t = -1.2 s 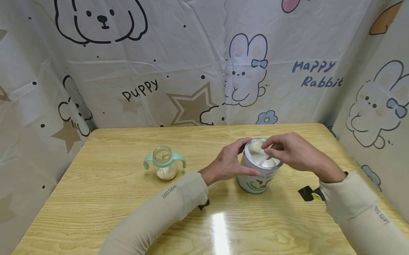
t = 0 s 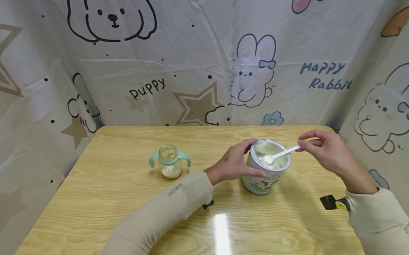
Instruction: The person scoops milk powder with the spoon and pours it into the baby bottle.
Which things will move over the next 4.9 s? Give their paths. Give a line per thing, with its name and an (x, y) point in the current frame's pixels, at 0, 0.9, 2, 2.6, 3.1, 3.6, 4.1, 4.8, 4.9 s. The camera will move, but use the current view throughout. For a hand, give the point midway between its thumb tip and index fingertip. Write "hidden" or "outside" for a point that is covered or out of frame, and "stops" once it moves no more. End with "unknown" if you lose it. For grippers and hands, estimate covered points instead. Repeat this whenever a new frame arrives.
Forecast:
white plastic measuring spoon: (282, 154) (280, 141) (257, 128) (234, 126) (213, 130) (197, 135) (187, 141) (179, 147) (179, 147)
left hand: (260, 156) (237, 147) (203, 139) (186, 141) (178, 147) (173, 151) stops
right hand: (296, 141) (296, 131) (274, 119) (251, 118) (231, 123) (214, 128) (202, 134) (189, 139) (188, 140)

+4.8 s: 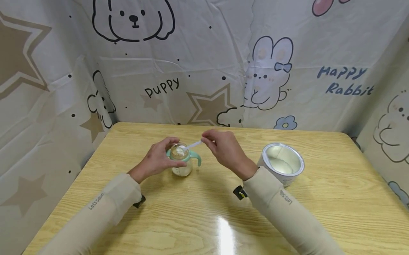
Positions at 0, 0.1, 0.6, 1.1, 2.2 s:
white plastic measuring spoon: (192, 146) (192, 146) (189, 149) (189, 148) (202, 137)
right hand: (201, 139) (201, 140) (201, 144) (201, 142) (220, 133)

